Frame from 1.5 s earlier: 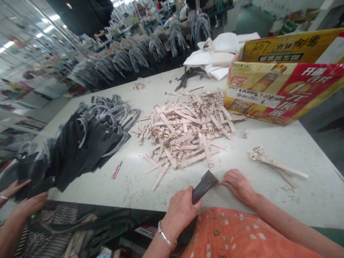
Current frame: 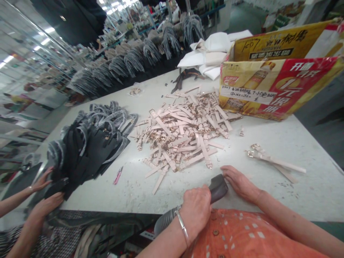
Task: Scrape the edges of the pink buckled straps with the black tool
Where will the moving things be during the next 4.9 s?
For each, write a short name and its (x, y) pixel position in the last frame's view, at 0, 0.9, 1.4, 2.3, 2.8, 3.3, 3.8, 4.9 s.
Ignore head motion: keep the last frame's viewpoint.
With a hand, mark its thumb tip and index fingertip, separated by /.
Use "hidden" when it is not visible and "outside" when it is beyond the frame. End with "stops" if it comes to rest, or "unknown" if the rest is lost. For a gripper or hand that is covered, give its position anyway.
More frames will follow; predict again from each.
black flat-tipped tool: (217, 188) (220, 183) (209, 184) (190, 189) (187, 193) (181, 200) (189, 202) (207, 196)
pink buckled strap: (227, 179) (229, 177) (227, 177) (267, 157) (285, 147) stops
pink buckled strap: (204, 150) (204, 150) (204, 150) (204, 150) (204, 150) (204, 150) (216, 178) (226, 187)
left hand: (210, 206)/(208, 197) (213, 202)/(209, 190) (202, 199)/(198, 194) (187, 205)/(182, 202) (185, 212)/(181, 210) (179, 218)/(174, 213) (187, 223)/(181, 216) (202, 212)/(197, 208)
right hand: (227, 179)/(222, 179) (229, 174)/(221, 165) (229, 174)/(221, 166) (263, 158)/(257, 152) (227, 172)/(220, 160) (205, 188)/(194, 188) (216, 178)/(213, 176) (228, 188)/(223, 186)

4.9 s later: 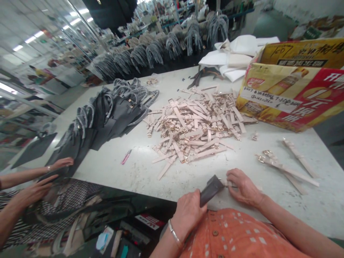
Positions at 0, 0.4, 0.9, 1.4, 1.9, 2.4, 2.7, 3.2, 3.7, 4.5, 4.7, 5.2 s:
black flat-tipped tool: (211, 190) (213, 190) (213, 189) (216, 188) (215, 188) (213, 186) (213, 186) (214, 183) (213, 181) (220, 187) (225, 185) (215, 177)
pink buckled strap: (231, 185) (233, 185) (233, 184) (233, 182) (235, 180) (233, 180) (233, 179) (233, 178) (235, 177) (238, 179) (241, 179) (238, 178)
left hand: (205, 203)/(200, 200) (207, 205)/(202, 198) (205, 203)/(201, 199) (208, 202)/(203, 199) (207, 202)/(203, 199) (207, 200)/(202, 197) (206, 201)/(201, 196) (207, 197)/(202, 192) (208, 194)/(201, 191) (214, 204)/(209, 191) (216, 202)/(213, 189) (209, 191)/(204, 182)
right hand: (232, 186)/(228, 184) (231, 185)/(226, 184) (231, 185)/(227, 182) (234, 182)/(227, 182) (231, 183)/(230, 185) (229, 181)/(231, 183) (229, 176)/(230, 180) (227, 174)/(227, 176) (230, 175)/(228, 176) (235, 180)/(231, 177) stops

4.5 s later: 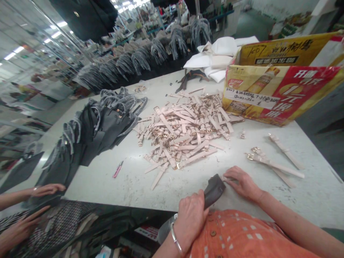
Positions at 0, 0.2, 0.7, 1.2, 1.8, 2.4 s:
black flat-tipped tool: (213, 191) (217, 188) (208, 181) (217, 184) (211, 183) (200, 186)
left hand: (207, 209)/(203, 196) (209, 207)/(206, 194) (202, 197)/(197, 188) (210, 199)/(206, 189) (205, 197)/(200, 192) (195, 202)/(190, 198)

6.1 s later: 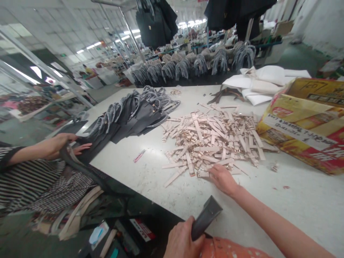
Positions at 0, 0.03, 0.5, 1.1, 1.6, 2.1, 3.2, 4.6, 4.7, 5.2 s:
black flat-tipped tool: (206, 216) (206, 217) (206, 217) (211, 213) (212, 203) (211, 204) (210, 206) (210, 213) (210, 211) (215, 209)
pink buckled strap: (210, 174) (209, 176) (229, 206) (232, 209) (232, 208) (232, 208) (229, 211) (233, 209) (233, 209) (236, 205)
left hand: (199, 237)/(196, 230) (198, 237)/(195, 230) (197, 237)/(194, 227) (205, 227)/(200, 223) (207, 219)/(200, 214) (205, 221)/(198, 217) (205, 222)/(199, 218) (202, 229)/(197, 224) (202, 227)/(197, 223) (206, 224)/(201, 219)
right hand: (210, 176)/(209, 170) (212, 178)/(210, 173) (234, 214)/(228, 205) (231, 213)/(228, 207) (231, 211)/(229, 206) (230, 211)/(229, 206) (228, 213)/(225, 208) (227, 207)/(227, 210) (226, 206)/(227, 209) (225, 199)/(226, 203)

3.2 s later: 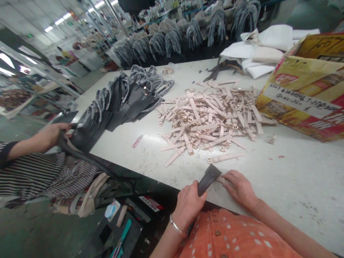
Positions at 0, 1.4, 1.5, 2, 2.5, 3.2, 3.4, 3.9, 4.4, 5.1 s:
black flat-tipped tool: (208, 179) (208, 185) (209, 184) (212, 181) (212, 179) (210, 176) (201, 176) (216, 184) (214, 182) (199, 180)
pink buckled strap: (226, 181) (229, 180) (229, 180) (232, 177) (232, 176) (229, 177) (226, 177) (234, 177) (234, 177) (289, 171)
left hand: (204, 192)/(198, 190) (201, 199)/(197, 195) (201, 197)/(197, 194) (205, 194)/(200, 190) (205, 191)/(200, 188) (202, 188)/(198, 185) (197, 188)/(193, 186) (209, 196)/(204, 193) (208, 195)/(203, 191) (194, 194)/(189, 192)
right hand: (225, 184)/(223, 180) (224, 179)/(224, 181) (224, 178)/(224, 180) (222, 172)/(223, 175) (223, 172)/(224, 175) (226, 173)/(223, 172) (229, 178)/(224, 170) (230, 178)/(226, 170) (230, 181)/(226, 171) (268, 168)/(265, 160)

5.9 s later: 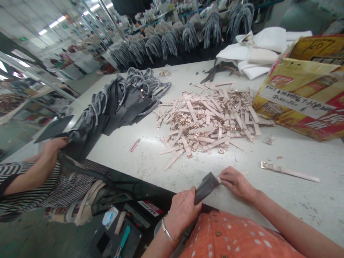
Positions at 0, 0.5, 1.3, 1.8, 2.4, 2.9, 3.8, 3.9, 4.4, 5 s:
black flat-tipped tool: (206, 187) (207, 188) (211, 184) (208, 187) (203, 184) (221, 187) (208, 182) (211, 186) (209, 179) (202, 186)
pink buckled strap: (225, 180) (227, 179) (231, 177) (231, 181) (230, 182) (236, 179) (233, 179) (232, 179) (252, 173) (302, 182)
left hand: (199, 201)/(196, 197) (200, 203)/(196, 197) (205, 196)/(201, 193) (202, 202)/(197, 198) (198, 198)/(193, 194) (212, 201)/(207, 195) (203, 196)/(197, 192) (205, 201)/(200, 197) (203, 192)/(198, 189) (198, 201)/(193, 199)
right hand: (223, 182)/(218, 181) (223, 178)/(222, 181) (223, 173)/(224, 177) (228, 181)/(224, 178) (225, 181)/(224, 180) (235, 186)/(226, 169) (233, 184)/(225, 170) (232, 183)/(225, 170) (248, 176)/(244, 165) (243, 147)/(235, 138)

